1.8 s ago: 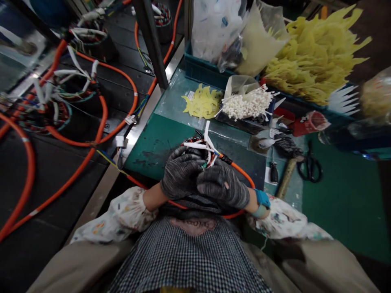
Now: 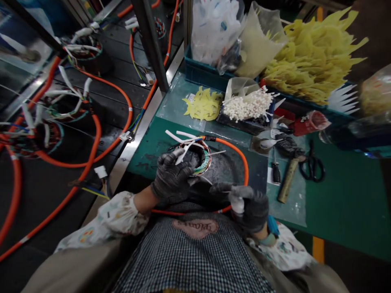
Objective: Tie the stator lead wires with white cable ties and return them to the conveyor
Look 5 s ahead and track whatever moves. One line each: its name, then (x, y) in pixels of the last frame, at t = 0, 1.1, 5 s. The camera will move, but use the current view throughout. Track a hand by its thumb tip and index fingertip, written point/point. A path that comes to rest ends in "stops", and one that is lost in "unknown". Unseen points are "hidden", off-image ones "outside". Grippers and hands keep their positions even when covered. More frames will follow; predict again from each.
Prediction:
stator with orange cable: (194, 159) (194, 158) (213, 167)
small white glue bottle: (268, 144) (268, 144) (235, 183)
white cable tie: (206, 180) hidden (213, 196)
left hand: (195, 176)/(190, 170) (193, 177)/(194, 170) (215, 164)/(221, 147)
right hand: (226, 190)/(216, 190) (196, 186)/(193, 178) (222, 183)/(223, 176)

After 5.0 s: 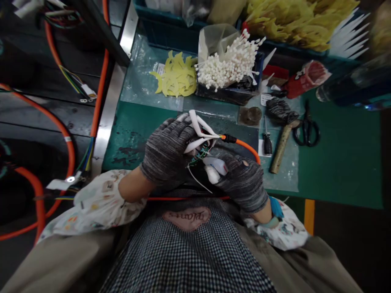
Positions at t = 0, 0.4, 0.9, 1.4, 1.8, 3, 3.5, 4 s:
stator with orange cable: (194, 151) (203, 143) (199, 139) (195, 140) (190, 143) hidden hidden hidden
small white glue bottle: (217, 165) (221, 152) (255, 134) (261, 112) (261, 112) hidden hidden hidden
white cable tie: hidden hidden (222, 160) (214, 166) hidden hidden hidden hidden
white cable tie: (198, 181) (208, 172) (202, 171) (183, 179) (177, 182) hidden hidden hidden
left hand: (196, 147)/(200, 126) (208, 129)/(208, 121) (201, 127)/(202, 113) (198, 151)/(195, 116) (197, 154)/(193, 122) unknown
right hand: (205, 166)/(206, 159) (213, 152)/(217, 145) (256, 136)/(251, 129) (278, 114)/(278, 100) (203, 161)/(196, 158) unknown

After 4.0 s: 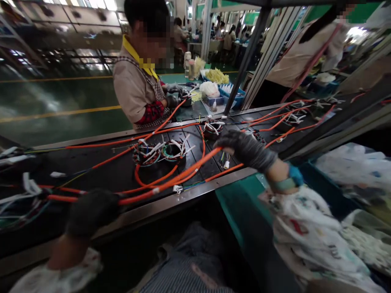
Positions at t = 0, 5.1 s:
right hand: (217, 149)/(210, 149) (273, 244)/(269, 245)

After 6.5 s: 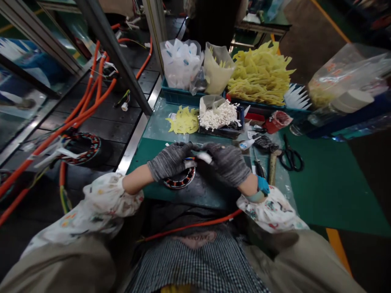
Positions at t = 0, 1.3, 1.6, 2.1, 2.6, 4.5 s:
stator with orange cable: (180, 171) (177, 173) (173, 172) (174, 173) (178, 172) (182, 185)
yellow insulation piece: hidden hidden hidden (155, 116) (187, 182) hidden
left hand: (195, 161)/(198, 151) (170, 172)/(184, 168) (171, 130)/(168, 128) (158, 125)/(157, 124) (178, 189)/(184, 181) (184, 199)/(177, 167)
right hand: (198, 154)/(201, 149) (205, 172)/(203, 172) (177, 184)/(177, 180) (185, 184)/(185, 179) (208, 168)/(204, 163) (193, 191)/(184, 180)

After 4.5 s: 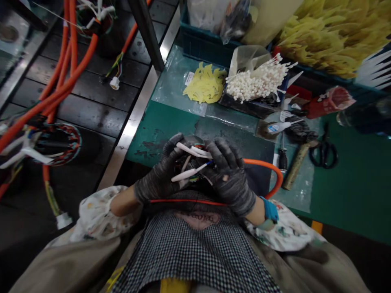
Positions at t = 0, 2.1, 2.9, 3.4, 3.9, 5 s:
stator with orange cable: (193, 163) (195, 140) (196, 141) (196, 143) stops
white cable tie: hidden hidden (277, 122) (213, 169) hidden (208, 157)
left hand: (192, 177)/(191, 143) (190, 149)/(201, 149) (193, 159)/(200, 152) (201, 157)/(200, 155) (203, 156)/(206, 153) (204, 157)/(204, 155)
right hand: (204, 171)/(196, 158) (204, 142)/(197, 141) (299, 110)/(305, 112) (227, 185)/(218, 179) (196, 145)/(198, 145) (203, 146)/(200, 144)

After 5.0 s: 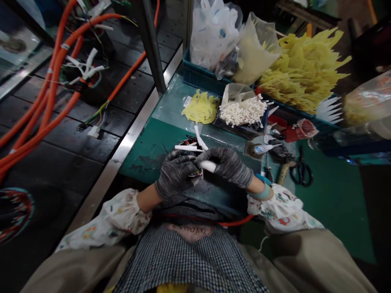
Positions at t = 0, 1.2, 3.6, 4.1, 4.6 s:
white cable tie: (202, 173) hidden (211, 154) stops
white cable tie: hidden hidden hidden (200, 188) (198, 162)
left hand: (199, 172)/(199, 170) (186, 169)/(195, 169) (190, 176)/(186, 170) stops
right hand: (198, 162)/(195, 161) (198, 152)/(200, 137) unknown

